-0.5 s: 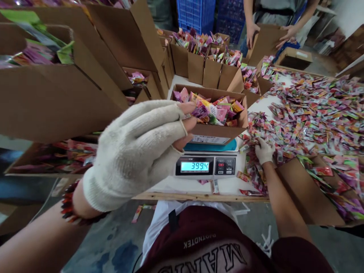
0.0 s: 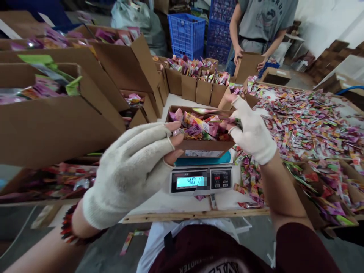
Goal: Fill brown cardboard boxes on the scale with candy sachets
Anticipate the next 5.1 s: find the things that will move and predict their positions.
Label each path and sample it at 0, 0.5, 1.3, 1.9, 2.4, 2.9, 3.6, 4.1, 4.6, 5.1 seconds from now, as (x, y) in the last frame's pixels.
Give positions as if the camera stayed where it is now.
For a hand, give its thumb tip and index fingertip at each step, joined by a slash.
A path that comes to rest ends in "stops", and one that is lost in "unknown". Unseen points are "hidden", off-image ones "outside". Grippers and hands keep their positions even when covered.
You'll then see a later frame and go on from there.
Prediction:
brown cardboard box of sachets: (202, 131) (204, 131) (204, 115) (180, 95) (177, 93) (178, 84) stops
brown cardboard box of sachets: (239, 95) (239, 95) (233, 98) (227, 100) (224, 96) (195, 120) stops
bunch of purple candy sachets: hidden hidden hidden hidden hidden hidden hidden (208, 98) (226, 95) (252, 90)
left hand: (175, 153)/(185, 142) (202, 155)/(204, 143) (190, 124)/(192, 119) (179, 101)/(181, 101) (180, 99)/(180, 87) (163, 84)/(171, 92) (144, 89)/(158, 90) (151, 98)/(169, 92) (133, 109)/(152, 105) (145, 105)/(155, 96)
right hand: (232, 125)/(228, 105) (251, 165)/(253, 149) (243, 163)/(241, 153) (224, 101)/(226, 95) (227, 89)/(228, 83) (202, 129)/(203, 118) (209, 112)/(216, 87) (194, 101)/(203, 102) unknown

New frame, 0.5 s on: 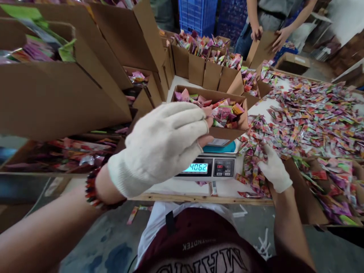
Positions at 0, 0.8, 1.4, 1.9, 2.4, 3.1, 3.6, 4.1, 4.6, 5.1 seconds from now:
brown cardboard box of sachets: (212, 115) (211, 99) (186, 76) (183, 74) (185, 62) stops
brown cardboard box of sachets: (245, 85) (241, 85) (239, 84) (235, 80) (203, 102) (202, 104) (202, 104) (202, 104) (202, 104) (207, 104)
bunch of purple candy sachets: hidden hidden hidden hidden hidden hidden (219, 78) (241, 75) (274, 69) hidden
left hand: (209, 140)/(213, 127) (196, 107)/(199, 102) (185, 83)/(187, 83) (186, 80)/(187, 67) (169, 60)/(178, 71) (148, 60)/(164, 65) (155, 73)/(176, 69) (135, 82)/(156, 82) (148, 78)/(160, 71) (206, 121)/(209, 105)
right hand: (255, 156)/(260, 141) (248, 154)/(247, 143) (235, 86)/(237, 79) (239, 72)/(241, 65) (209, 113)/(211, 101) (221, 93)/(230, 64) (203, 80)/(213, 83) unknown

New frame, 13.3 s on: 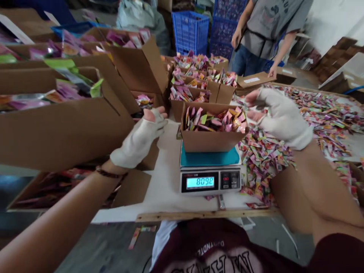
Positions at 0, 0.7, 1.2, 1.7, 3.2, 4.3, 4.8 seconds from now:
right hand: (244, 117)/(242, 103) (253, 159)/(256, 153) (241, 121)/(240, 104) (247, 99)/(239, 98) (300, 107)/(302, 96) (216, 115)/(213, 116) (219, 121)/(221, 121)

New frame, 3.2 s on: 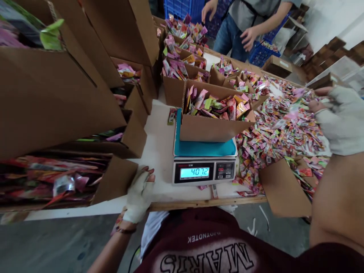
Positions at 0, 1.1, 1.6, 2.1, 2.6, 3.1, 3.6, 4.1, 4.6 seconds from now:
brown cardboard box of sachets: (216, 114) (216, 114) (215, 115) (209, 108) (187, 67) (189, 66) (186, 73) (191, 71) (191, 71)
brown cardboard box of sachets: hidden (238, 104) (238, 104) (238, 104) (238, 104) (238, 104) (236, 102) (224, 102) (218, 117)
left hand: (153, 177)/(154, 172) (182, 146)/(187, 133) (213, 128)/(211, 121) (201, 116)/(200, 112) (183, 71)/(176, 67) (187, 75)/(186, 75) (183, 78)/(184, 74) (189, 54)/(201, 68) (186, 27)/(180, 32)
right hand: (311, 103)/(314, 92) (220, 101)/(216, 103) (223, 109)/(225, 109) (277, 128)/(273, 128) (233, 158)/(233, 151) (242, 149)/(246, 140) (239, 112)/(239, 111) (247, 117)/(243, 117) (250, 141)/(259, 128)

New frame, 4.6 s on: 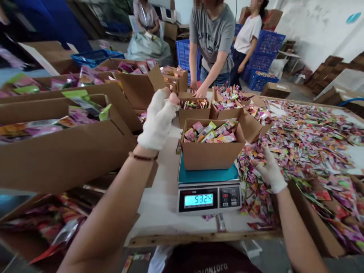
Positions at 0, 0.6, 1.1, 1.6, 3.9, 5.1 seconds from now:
brown cardboard box of sachets: (212, 143) (212, 143) (212, 143) (212, 143) (187, 113) (182, 114)
brown cardboard box of sachets: (226, 109) (226, 109) (226, 109) (226, 109) (220, 115) (213, 145)
left hand: (176, 96)/(176, 95) (174, 142)/(173, 134) unknown
right hand: (251, 164)/(259, 150) (267, 169)/(265, 164) (254, 165)/(251, 155) (245, 181)/(243, 178) (228, 116)/(228, 115) (246, 170)/(256, 158)

